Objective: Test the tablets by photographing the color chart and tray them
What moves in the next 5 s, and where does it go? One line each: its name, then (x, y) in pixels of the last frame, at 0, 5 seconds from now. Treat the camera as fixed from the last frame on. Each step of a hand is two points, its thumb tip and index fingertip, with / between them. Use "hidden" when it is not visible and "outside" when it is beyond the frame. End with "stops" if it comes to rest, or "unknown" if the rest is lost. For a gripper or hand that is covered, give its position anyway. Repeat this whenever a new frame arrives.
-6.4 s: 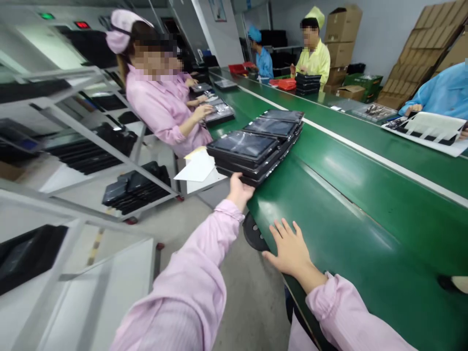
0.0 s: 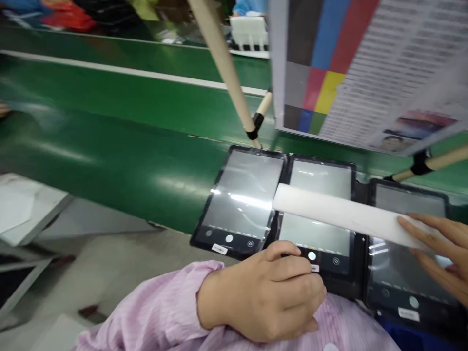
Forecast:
white foam strip: (358, 215) (455, 307)
left hand: (321, 318)/(320, 295) (275, 284)/(294, 274)
right hand: (417, 249)/(403, 221) outside/(454, 324)

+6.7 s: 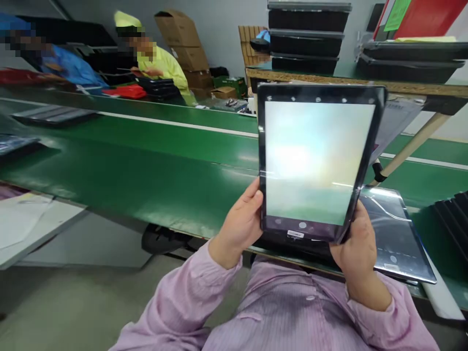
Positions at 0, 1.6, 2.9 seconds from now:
black tablet: (316, 163) (310, 190) (258, 201)
left hand: (264, 188)/(269, 173) (263, 196)/(264, 175) (273, 255)/(279, 259)
right hand: (357, 214)/(343, 195) (367, 210)/(366, 165) (330, 163)/(329, 171)

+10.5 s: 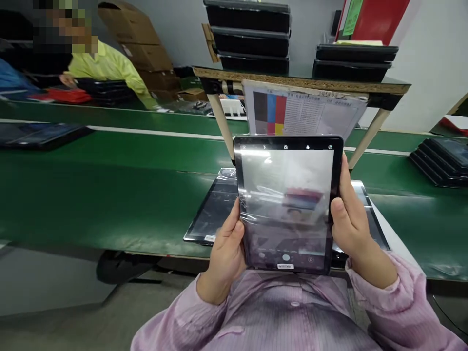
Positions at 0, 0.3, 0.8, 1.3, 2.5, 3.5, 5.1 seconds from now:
black tablet: (287, 204) (278, 210) (282, 210) stops
black tablet: (368, 216) (368, 216) (368, 216) (388, 216) (294, 168) (322, 204) (327, 207)
left hand: (242, 216)/(239, 198) (251, 203)/(249, 189) (301, 234)/(306, 199) (335, 245)/(324, 211) (293, 237)/(227, 195) (275, 209)/(271, 191) (217, 204)/(223, 196)
right hand: (334, 197)/(342, 151) (387, 190)/(383, 157) (395, 219)/(379, 210) unknown

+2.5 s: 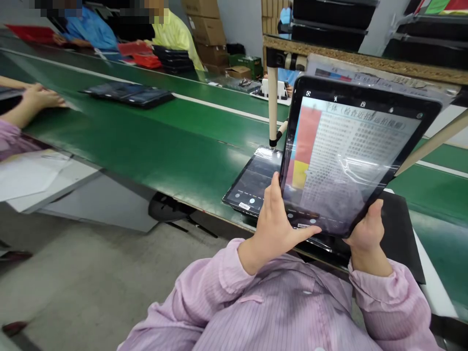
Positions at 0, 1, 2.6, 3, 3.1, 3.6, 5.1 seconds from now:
black tablet: (351, 159) (362, 205) (363, 210) stops
left hand: (322, 228)/(275, 171) (315, 197)/(309, 179) (253, 179)/(258, 174) (263, 170)/(270, 169) (277, 171)/(285, 168) (293, 168)/(303, 158) (247, 176)/(254, 174)

